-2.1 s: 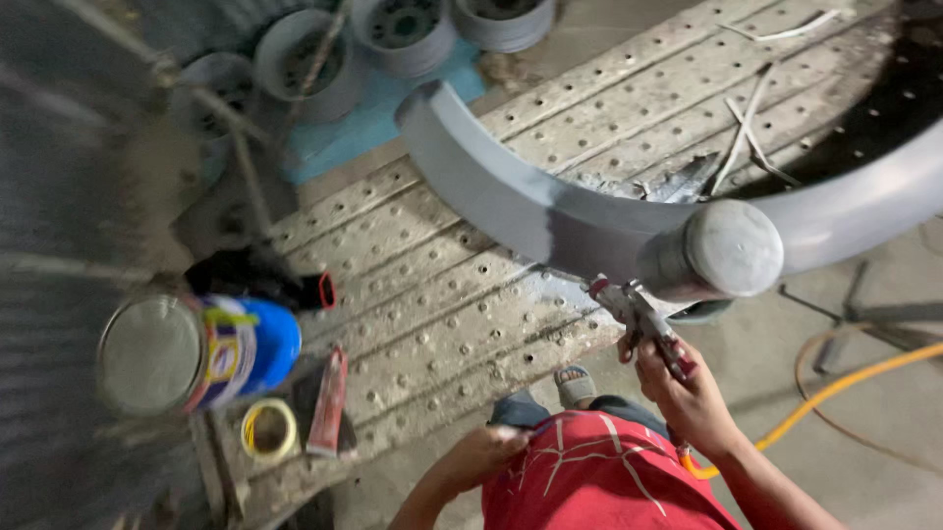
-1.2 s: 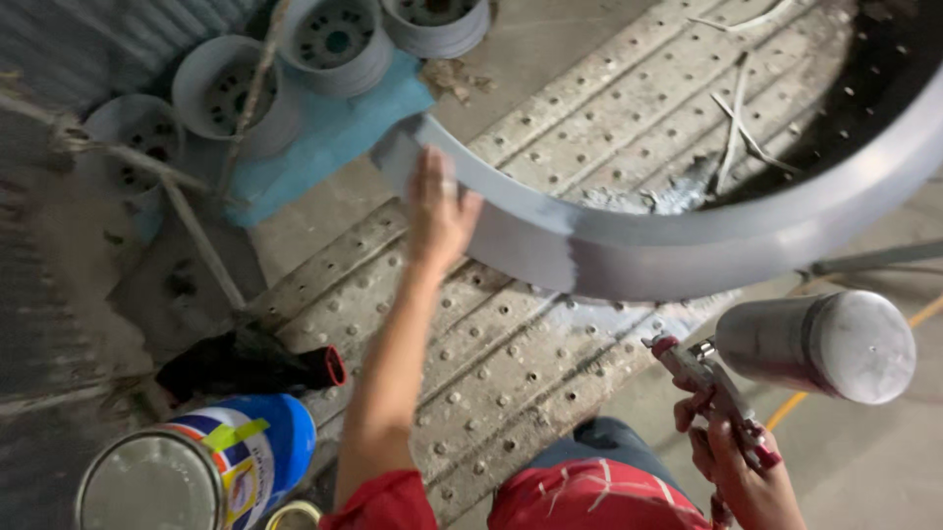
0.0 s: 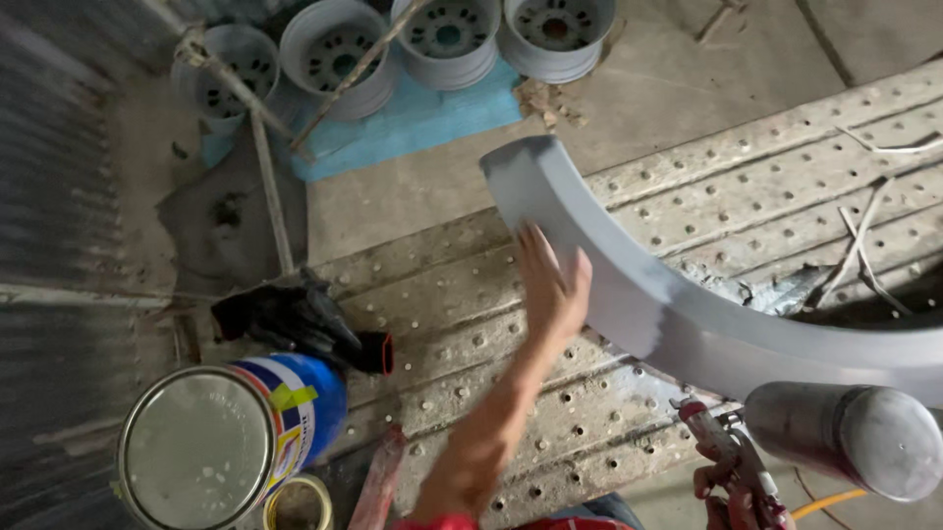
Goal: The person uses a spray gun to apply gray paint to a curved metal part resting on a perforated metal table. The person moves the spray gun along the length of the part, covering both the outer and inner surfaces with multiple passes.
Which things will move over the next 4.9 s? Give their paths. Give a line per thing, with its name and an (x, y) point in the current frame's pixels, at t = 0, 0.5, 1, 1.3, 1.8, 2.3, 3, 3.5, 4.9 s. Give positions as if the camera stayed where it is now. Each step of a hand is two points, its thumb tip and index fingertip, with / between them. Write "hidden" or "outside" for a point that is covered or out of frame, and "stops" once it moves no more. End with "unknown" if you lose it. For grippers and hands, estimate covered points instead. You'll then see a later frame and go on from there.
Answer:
spray gun with silver paint cup: (774, 445) (768, 450) (765, 433) (792, 444) outside outside outside outside outside
orange air hose: (828, 502) (798, 493) (828, 483) (922, 502) outside outside outside outside outside
left hand: (573, 242)/(517, 218) (520, 150)/(485, 141) (658, 345)/(596, 301) outside/(637, 496) (666, 396)/(703, 322) (902, 385)/outside outside outside outside
right hand: (746, 467)/(723, 428) (743, 480)/(715, 442) (727, 474)/(700, 449) (757, 492)/(729, 487) outside outside outside outside outside

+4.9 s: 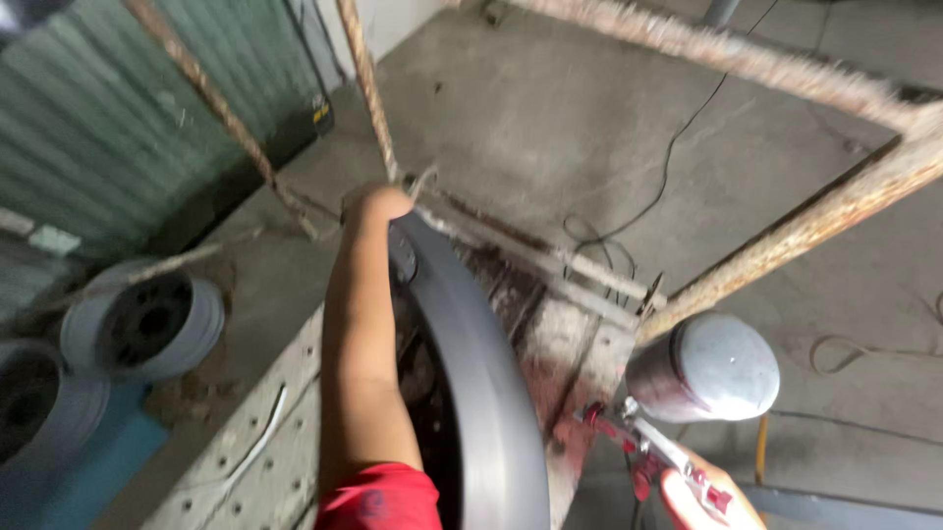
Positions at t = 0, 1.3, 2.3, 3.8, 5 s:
spray gun with silver paint cup: (666, 412) (576, 490) outside outside outside
orange air hose: (762, 446) outside hidden hidden hidden
left hand: (415, 212)/(395, 208) outside outside outside outside
right hand: (667, 480)/(635, 442) outside outside outside outside

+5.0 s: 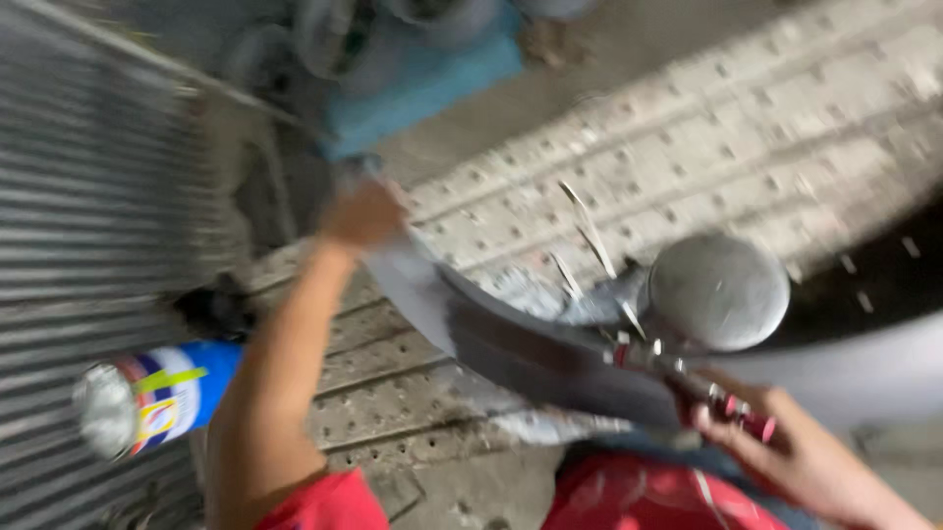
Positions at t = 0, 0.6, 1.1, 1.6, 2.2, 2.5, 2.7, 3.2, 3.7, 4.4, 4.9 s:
spray gun with silver paint cup: (690, 342) (743, 410) (798, 495) outside outside outside outside outside (345, 479) outside outside
orange air hose: hidden outside outside outside outside outside outside outside outside (482, 503) (412, 513)
left hand: (393, 210)/(384, 212) (588, 306)/(628, 246) (519, 260)/(515, 269) outside outside outside outside outside outside/(415, 523) outside outside
right hand: (701, 423)/(696, 372) (724, 472)/(711, 464) outside/(726, 520) outside outside outside outside outside (328, 513)/(336, 514) outside outside

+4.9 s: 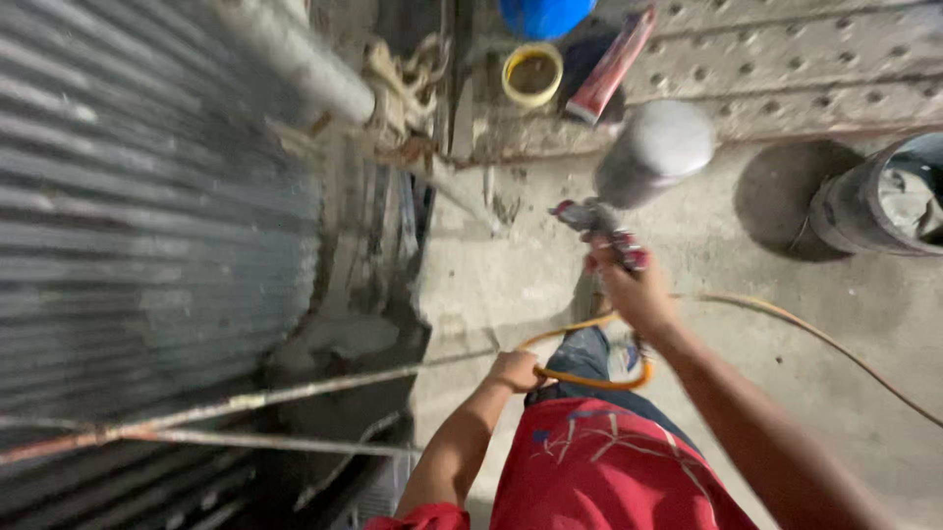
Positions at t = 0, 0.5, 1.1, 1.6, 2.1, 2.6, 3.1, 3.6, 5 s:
spray gun with silver paint cup: (619, 199) (519, 236) (556, 230) (568, 231) (880, 124) outside outside outside outside
orange air hose: (567, 328) (595, 286) (660, 284) (721, 284) (777, 367) (781, 166) (671, 151) (653, 144) (651, 138)
left hand: (547, 374)/(538, 369) (534, 318)/(544, 317) (554, 323)/(565, 324) (580, 321)/(589, 325) (777, 271)/(777, 273) outside outside outside outside
right hand: (599, 243)/(595, 268) (500, 263)/(509, 271) (534, 267)/(536, 273) (550, 272)/(556, 275) (802, 188)/(776, 206) (814, 86)/(936, 7) (706, 277)/(716, 274) (713, 276)/(724, 276) (727, 293)/(738, 297)

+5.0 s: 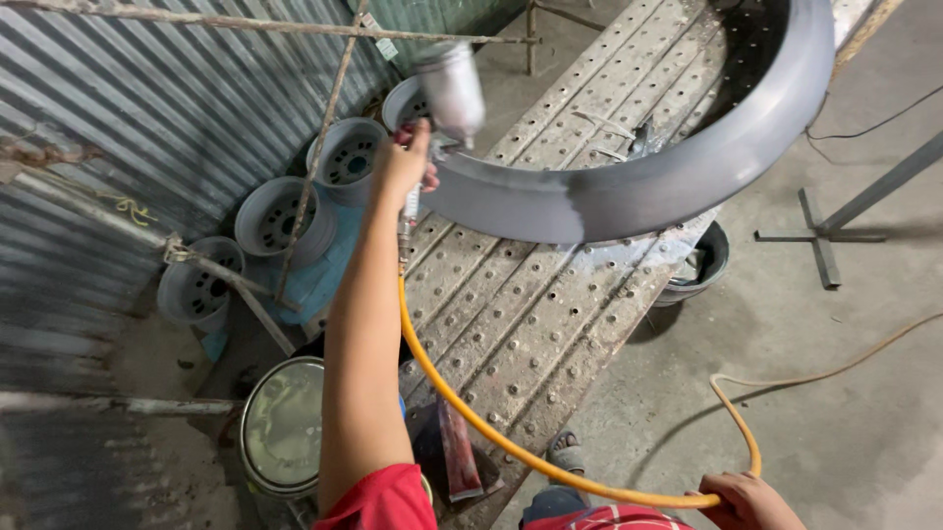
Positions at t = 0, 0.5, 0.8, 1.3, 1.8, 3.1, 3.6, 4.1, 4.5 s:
spray gun with silver paint cup: (439, 130) (407, 137) (474, 177) (424, 180) (370, 183) (359, 208) (375, 248) (343, 245) (378, 262)
orange air hose: (523, 456) (530, 454) (559, 514) (552, 499) (554, 471) (569, 480) outside (585, 477) (595, 517)
left hand: (426, 120)/(429, 153) (392, 135)/(399, 167) (459, 176)/(463, 202) (410, 180)/(420, 206) (359, 187)/(372, 218) (351, 215)/(369, 242) (363, 258)/(385, 278) (334, 249)/(359, 269) (369, 268)/(390, 286)
right hand: (699, 503)/(707, 497) (709, 501)/(716, 493) (707, 495)/(731, 493) (711, 496)/(735, 495) (719, 497)/(742, 493) (724, 498)/(750, 498) (724, 493)/(754, 487) (731, 504)/(765, 497) (747, 508)/(782, 503)

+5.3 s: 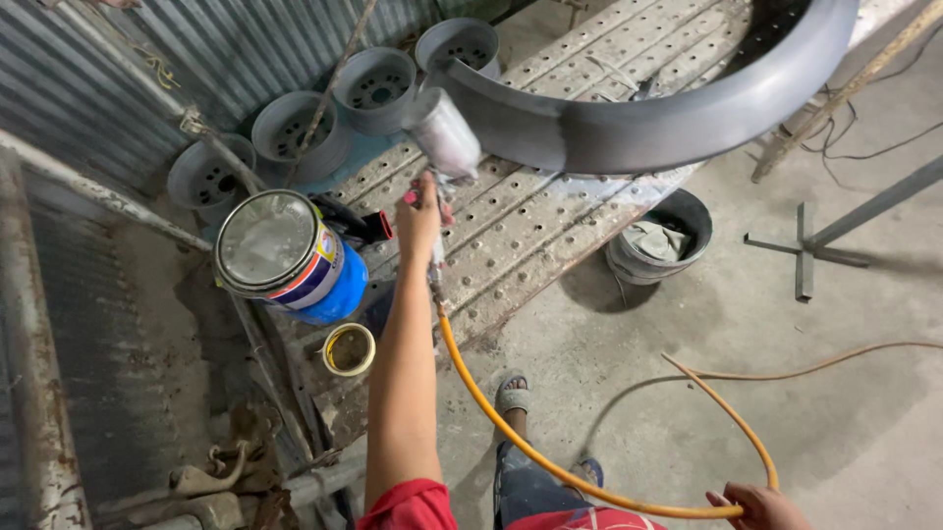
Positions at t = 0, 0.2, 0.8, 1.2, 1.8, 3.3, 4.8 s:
spray gun with silver paint cup: (439, 166) (488, 177) (435, 138) (521, 142) (634, 279) (797, 156) (906, 93)
orange air hose: (553, 468) (559, 485) (544, 448) (557, 466) (719, 420) (721, 251) (868, 174)
left hand: (428, 176)/(443, 202) (476, 185)/(486, 211) (427, 148)/(437, 176) (509, 150)/(515, 172) (634, 293)/(610, 266) (758, 292)/(770, 300) (551, 353)/(517, 382)
right hand: (702, 493)/(738, 505) (712, 503)/(747, 509) (697, 500)/(719, 504) (697, 494)/(715, 501) (613, 363)/(631, 313) (764, 194)/(753, 218) (900, 111)/(896, 128)

